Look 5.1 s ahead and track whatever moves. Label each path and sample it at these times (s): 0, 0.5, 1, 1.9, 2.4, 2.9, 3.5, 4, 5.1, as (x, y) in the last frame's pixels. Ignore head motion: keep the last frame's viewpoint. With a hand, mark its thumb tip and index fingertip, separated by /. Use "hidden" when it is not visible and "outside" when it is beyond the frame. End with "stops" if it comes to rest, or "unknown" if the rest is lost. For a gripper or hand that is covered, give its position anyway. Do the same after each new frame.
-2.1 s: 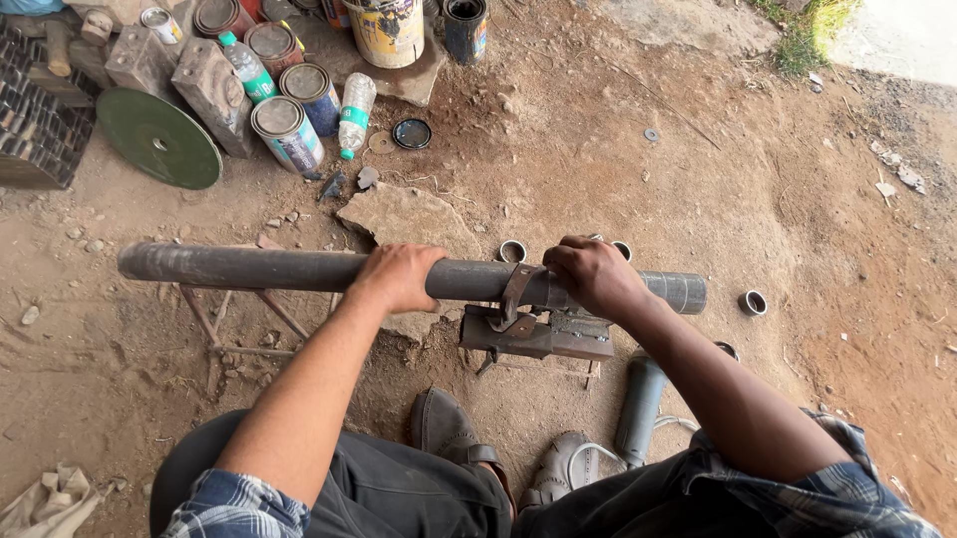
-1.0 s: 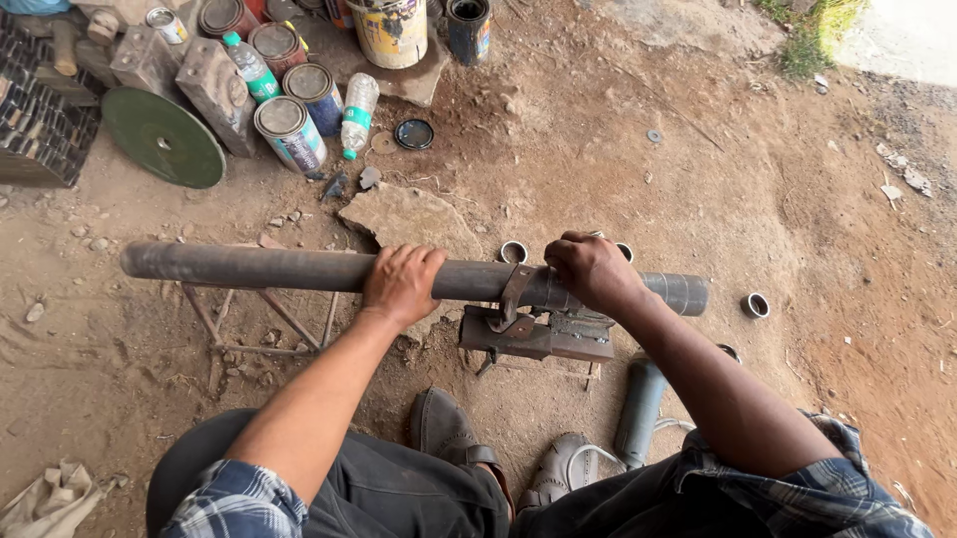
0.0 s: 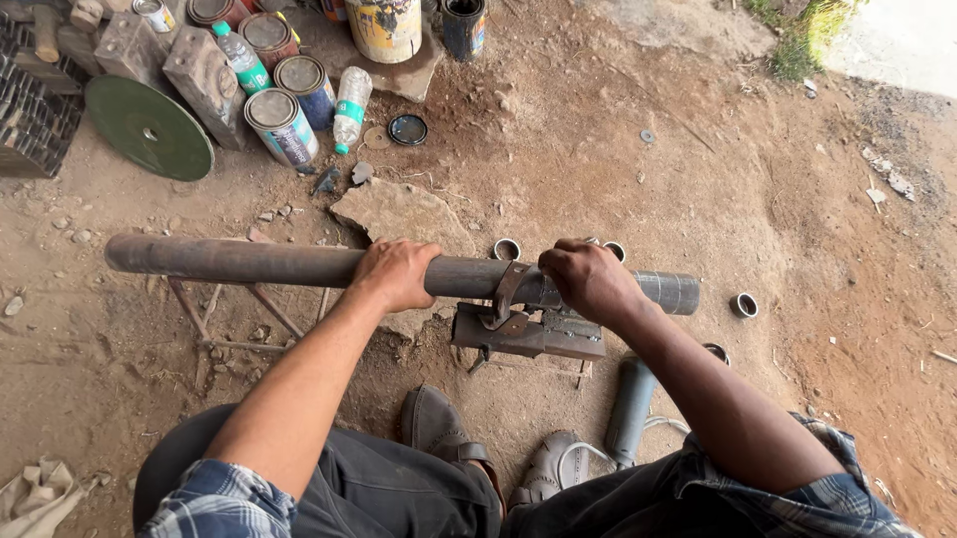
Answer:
left hand: (429, 302)/(435, 264) (427, 307)/(434, 265) (432, 311)/(438, 262) (434, 300)/(443, 252) (425, 289)/(437, 251) (414, 279)/(436, 250) (434, 303)/(440, 253) (429, 304)/(441, 252) (411, 299)/(421, 238)
right hand: (544, 269)/(546, 267) (548, 271)/(545, 269) (546, 269)/(544, 264) (549, 267)/(552, 267) (551, 267)/(551, 259) (559, 249)/(558, 246) (546, 264)/(545, 257) (576, 220)/(572, 220) (547, 388)/(544, 392)

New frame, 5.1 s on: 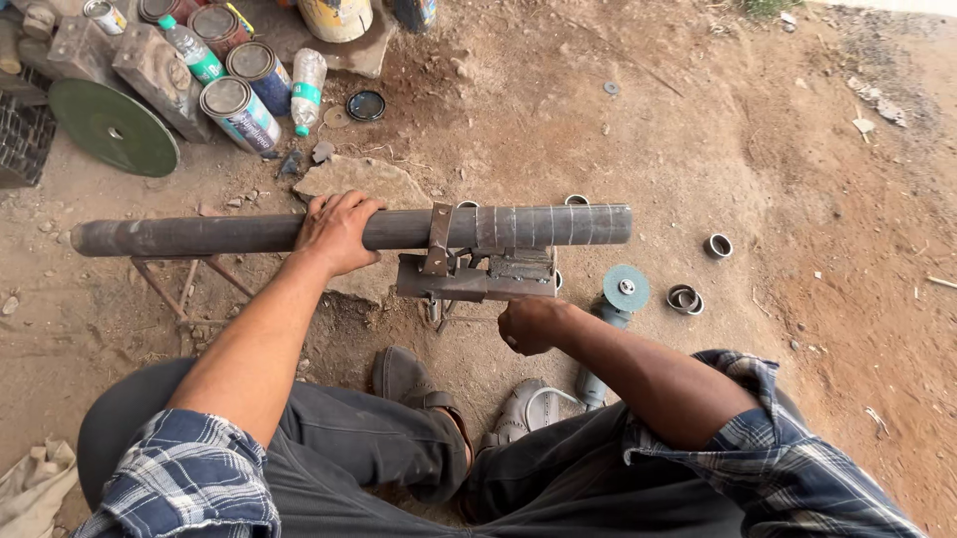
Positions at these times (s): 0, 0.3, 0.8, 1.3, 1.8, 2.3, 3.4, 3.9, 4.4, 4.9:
left hand: (376, 266)/(381, 206) (376, 269)/(379, 195) (382, 262)/(380, 194) (370, 258)/(367, 197) (373, 254)/(370, 197) (383, 236)/(378, 183) (426, 180)/(424, 140) (415, 179)/(411, 146) (419, 188)/(419, 152) (418, 195)/(419, 162)
right hand: (520, 344)/(518, 349) (523, 328)/(522, 332) (536, 282)/(530, 277) (532, 333)/(522, 313) (529, 335)/(519, 310) (520, 341)/(512, 314) (609, 214)/(598, 199) (593, 248)/(591, 220) (580, 265)/(567, 211) (561, 273)/(549, 211)

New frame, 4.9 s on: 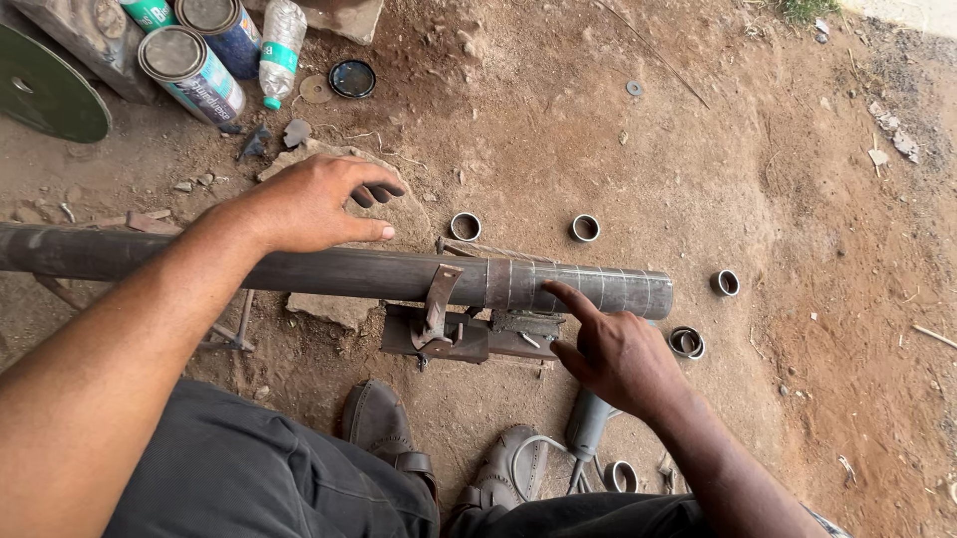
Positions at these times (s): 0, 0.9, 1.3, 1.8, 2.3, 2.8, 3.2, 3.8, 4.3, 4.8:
long grey metal pipe: (336, 272) (336, 272) (336, 272) (379, 262) (365, 250) (333, 257) (342, 259) (343, 257) (354, 246) (350, 257)
left hand: (389, 237)/(396, 189) (357, 254)/(363, 200) (349, 282)/(371, 223) (376, 296)/(402, 238) (371, 275)/(389, 255) (328, 289)/(353, 236) (333, 292)/(354, 247) (355, 292)/(372, 248) (354, 283)/(374, 225) (343, 291)/(380, 237)
right hand: (554, 351)/(550, 272) (506, 356)/(500, 273) (504, 356)/(500, 267) (547, 362)/(536, 277) (545, 357)/(535, 274) (506, 348)/(505, 258) (518, 337)/(524, 253) (610, 273)/(620, 231) (531, 300)/(542, 236) (518, 290)/(524, 248)

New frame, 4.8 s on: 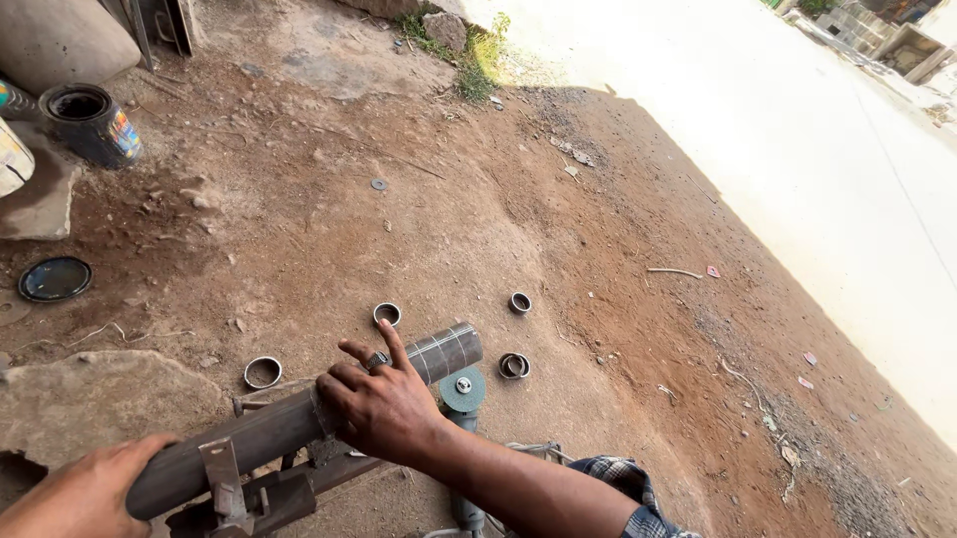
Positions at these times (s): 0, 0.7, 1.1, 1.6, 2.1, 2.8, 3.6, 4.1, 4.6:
long grey metal pipe: (149, 481) (124, 489) (129, 481) (152, 472) stops
left hand: (151, 526)/(182, 438) (130, 531)/(138, 462) (118, 535)/(139, 461) (133, 523)/(146, 440) (154, 515)/(168, 449) (174, 512)/(181, 428) (167, 514)/(176, 438) stops
right hand: (338, 421)/(326, 379) (358, 402)/(335, 371) (351, 382)/(347, 363) (368, 380)/(371, 376) (379, 426)/(365, 392) (374, 403)/(356, 370) (370, 418)/(353, 381) (373, 421)/(351, 363) (372, 409)/(358, 371)

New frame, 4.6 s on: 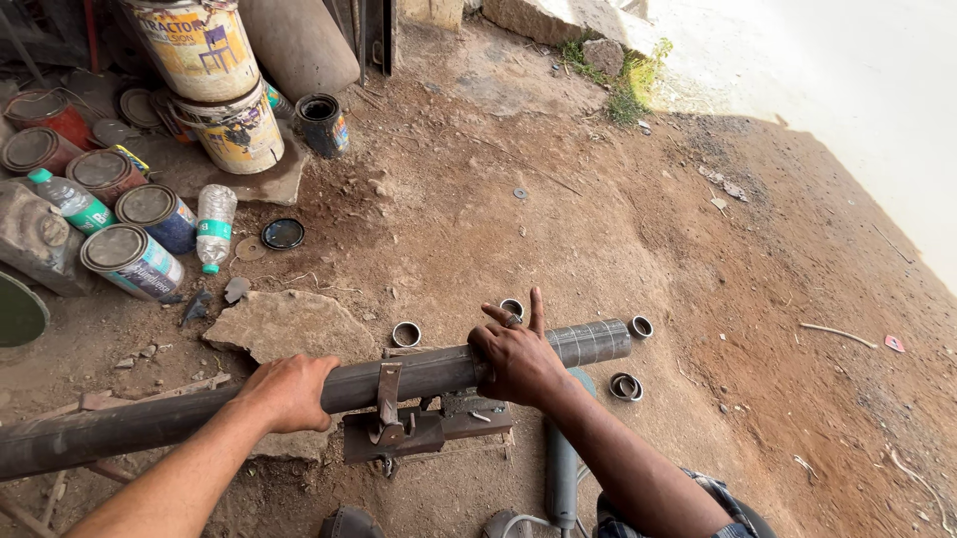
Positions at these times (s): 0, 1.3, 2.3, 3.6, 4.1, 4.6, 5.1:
right hand: (488, 384)/(480, 348) (489, 390)/(479, 355) (487, 390)/(476, 352) (485, 408)/(468, 335) (485, 395)/(469, 351) (502, 386)/(503, 285) (488, 392)/(472, 342)

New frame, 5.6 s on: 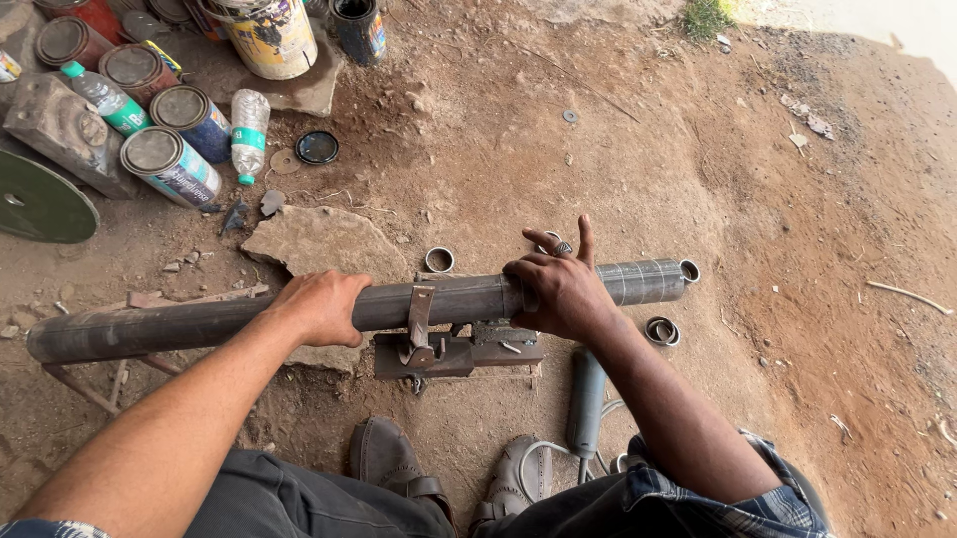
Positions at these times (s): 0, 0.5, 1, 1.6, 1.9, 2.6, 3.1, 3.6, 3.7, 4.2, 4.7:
small white chalk piece: (510, 347) (510, 347) (510, 347) hidden hidden (488, 376) (495, 310) (533, 259) (543, 255) (514, 284) (503, 297)
right hand: (518, 324)/(504, 271) (517, 323)/(503, 274) (517, 325)/(505, 279) (513, 369)/(525, 367) (518, 351)/(522, 356) (501, 384)/(502, 381) (500, 323)/(488, 304) (542, 263)/(527, 258) (547, 266)/(540, 252) (524, 287)/(514, 278) (508, 302)/(503, 293)

